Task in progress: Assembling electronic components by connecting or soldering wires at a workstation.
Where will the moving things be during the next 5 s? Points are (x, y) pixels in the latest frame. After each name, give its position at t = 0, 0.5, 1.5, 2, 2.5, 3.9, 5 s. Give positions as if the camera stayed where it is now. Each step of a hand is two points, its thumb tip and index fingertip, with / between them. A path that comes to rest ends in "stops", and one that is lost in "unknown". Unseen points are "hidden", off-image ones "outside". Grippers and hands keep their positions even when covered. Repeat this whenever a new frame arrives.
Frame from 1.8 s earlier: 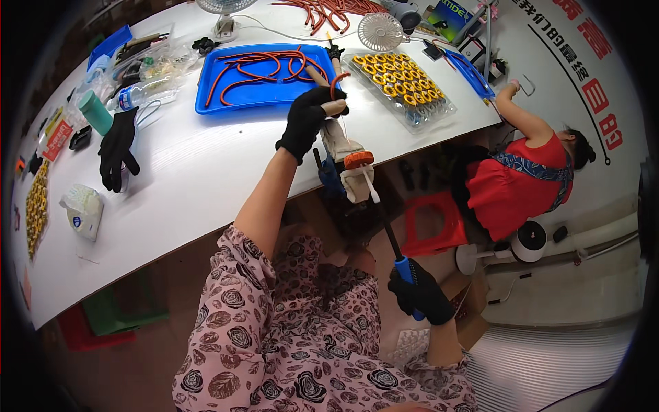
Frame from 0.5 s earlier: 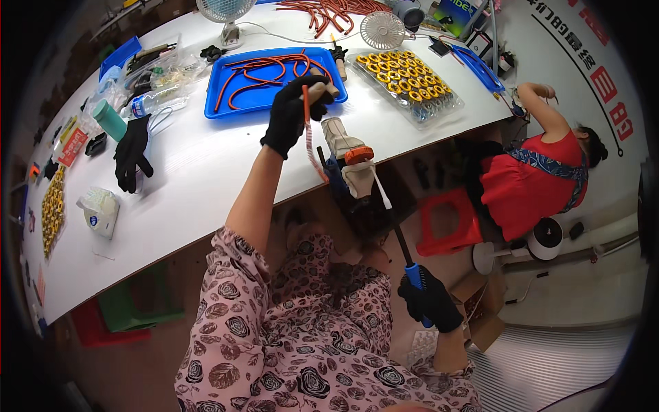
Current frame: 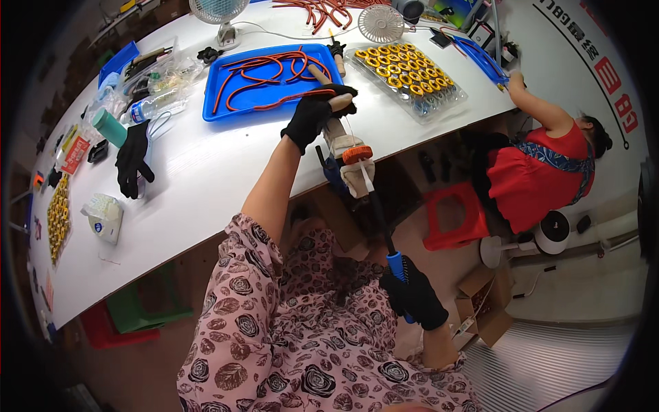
blue-handled hook tool: (391, 247) (445, 295) (397, 292) (442, 269) (380, 232) (379, 258) (388, 302)
coiled copper wire strand: (293, 98) (392, 251) (379, 206) (293, 186) (341, 62) (325, 76) (378, 210)
left hand: (351, 99)/(355, 97) (361, 212)/(378, 196) (315, 140)/(312, 118) (304, 106)/(301, 93) (352, 100)/(354, 97) (345, 94)/(346, 92) (338, 178)/(346, 159)
right hand: (387, 279)/(391, 273) (424, 320)/(428, 318) (393, 332)/(393, 328) (415, 298)/(418, 297) (374, 262)/(375, 254) (376, 293)/(376, 284) (388, 335)/(385, 336)

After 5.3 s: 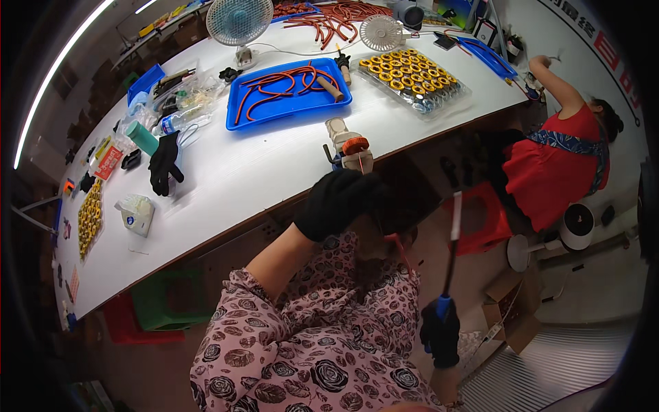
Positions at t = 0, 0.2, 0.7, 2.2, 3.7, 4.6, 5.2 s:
blue-handled hook tool: (448, 280) (434, 255) (412, 239) (413, 236) (432, 244) (398, 276) (391, 274)
coiled copper wire strand: (396, 243) (351, 178) (282, 77) (296, 112) (342, 138) (368, 193) (371, 224)
left hand: (365, 209)/(380, 189) (334, 144)/(342, 126) (343, 74)/(338, 64) (300, 79)/(300, 66) (332, 92)/(333, 80) (335, 168)/(323, 144) (361, 230)/(358, 219)
right hand: (429, 307)/(430, 308) (418, 287)/(422, 285) (404, 275)/(407, 273) (405, 270)/(408, 268) (413, 281)/(418, 277) (398, 309)/(397, 305) (403, 303)/(409, 311)

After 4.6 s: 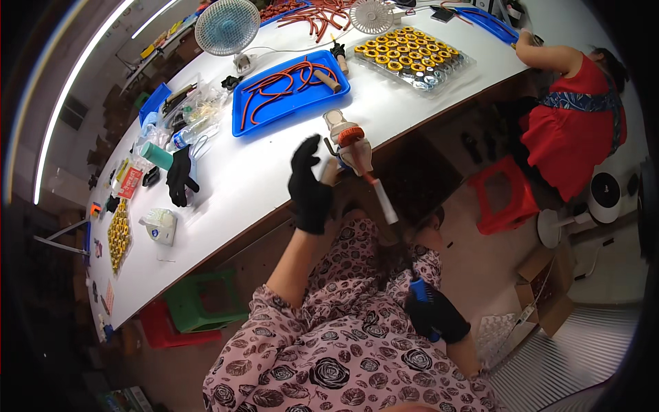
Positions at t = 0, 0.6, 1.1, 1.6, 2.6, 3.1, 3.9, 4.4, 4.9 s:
blue-handled hook tool: (409, 265) (406, 261) (435, 328) (442, 244) (424, 289) (430, 230) (418, 256) (378, 206) (387, 220)
coiled copper wire strand: (371, 181) (381, 212) (437, 255) (306, 211) (372, 180) (360, 127) (334, 134) (329, 115) (357, 67)
left hand: (333, 161)/(317, 139) (367, 220)/(364, 209) (372, 186)/(370, 170) (314, 104)/(316, 97) (357, 177)/(359, 159) (324, 96)/(332, 85) (315, 92)/(319, 79) (330, 107)/(328, 98) (326, 87)/(324, 75)
right hand: (410, 299)/(410, 294) (421, 290)/(427, 299) (437, 355)/(432, 362) (434, 276)/(436, 275) (426, 326)/(423, 325) (423, 269)/(428, 259) (428, 291)/(422, 284) (374, 237)/(377, 236) (387, 248)/(387, 251)

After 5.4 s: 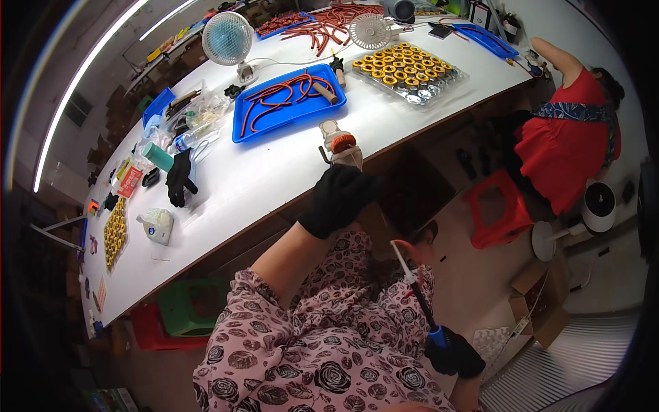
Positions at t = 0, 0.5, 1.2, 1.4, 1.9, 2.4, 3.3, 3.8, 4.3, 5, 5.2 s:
blue-handled hook tool: (426, 311) (403, 244) (396, 255) (420, 297) (389, 240) (377, 224) (387, 249) (388, 244) (385, 249) (384, 245) (380, 238)
coiled copper wire strand: (407, 245) (365, 108) (370, 150) (399, 203) (367, 114) (347, 103) (378, 139) (341, 106) (365, 102) (325, 101) (317, 102)
left hand: (363, 197)/(378, 183) (333, 99)/(336, 90) (329, 132)/(321, 106) (360, 193)/(374, 177) (331, 109)/(331, 102) (329, 128)/(329, 111) (352, 124)/(351, 118) (290, 129)/(277, 117) (363, 130)/(365, 123) (340, 106)/(342, 105) (338, 107)/(340, 108)
right hand: (429, 347)/(427, 342) (402, 271)/(403, 272) (396, 295)/(394, 292) (425, 336)/(422, 332) (386, 276)/(390, 273) (376, 259)/(377, 263) (389, 288)/(385, 280) (387, 282)/(385, 283) (385, 292)/(381, 284) (384, 280)/(383, 275) (379, 276)/(380, 270)

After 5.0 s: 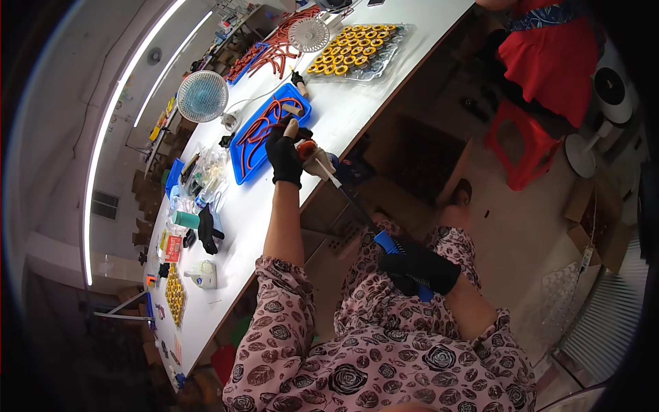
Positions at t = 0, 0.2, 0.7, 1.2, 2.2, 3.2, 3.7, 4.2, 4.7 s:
blue-handled hook tool: (374, 229) (373, 222) (373, 234) (382, 225) (376, 175) (326, 109) (349, 93) (320, 103) (411, 205)
coiled copper wire strand: (280, 124) (275, 127) (273, 120) (274, 119) (302, 134) (308, 115) (320, 105) (287, 113) (342, 126)
copper-wound toroidal core: (306, 150) (306, 150) (306, 150) (306, 150) (306, 150) (313, 160) (330, 160) (301, 155) (302, 151)
left hand: (293, 121)/(296, 119) (293, 123)/(296, 122) (291, 127)/(296, 122) (301, 130)/(299, 127) (291, 159)/(283, 151) (313, 184)/(310, 176) (325, 189)/(321, 177) (327, 191)/(323, 180) (323, 181)/(322, 175)
right hand: (383, 263)/(385, 258) (382, 260)/(385, 253) (381, 266)/(381, 258) (388, 261)/(388, 254) (384, 204)/(386, 204) (324, 142)/(334, 139) (345, 142)/(354, 136) (318, 151)/(324, 133) (402, 247)/(411, 241)

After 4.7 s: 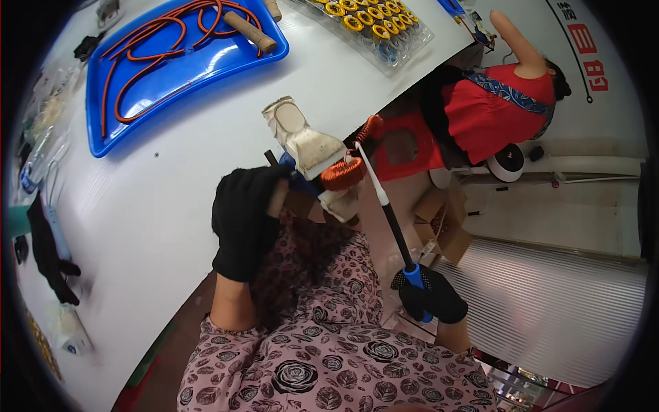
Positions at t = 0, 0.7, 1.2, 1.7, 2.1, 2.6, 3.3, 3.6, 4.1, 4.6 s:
blue-handled hook tool: (402, 245) (372, 262) (419, 284) (358, 141) (322, 100) (346, 109) (312, 112) (327, 88) (339, 108) (367, 158)
coiled copper wire strand: (368, 128) (293, 142) (312, 116) (323, 100) (302, 108) (319, 113) (365, 327) (361, 235) (353, 233) (343, 230)
left hand: (281, 184)/(281, 174) (259, 212)/(257, 196) (336, 214)/(342, 197) (305, 210)/(307, 197) (298, 227)/(295, 220) (326, 216)/(328, 201) (348, 254)/(333, 240) (347, 251)/(334, 232) (342, 247)/(331, 228) (336, 246)/(325, 226)
right hand: (405, 291)/(400, 280) (394, 291)/(388, 296) (414, 309)/(407, 308) (351, 186)/(339, 177) (326, 150)/(306, 131) (337, 159)/(319, 141) (329, 161)/(304, 142) (334, 149)/(316, 127) (336, 161)/(320, 137) (352, 206)/(346, 196)

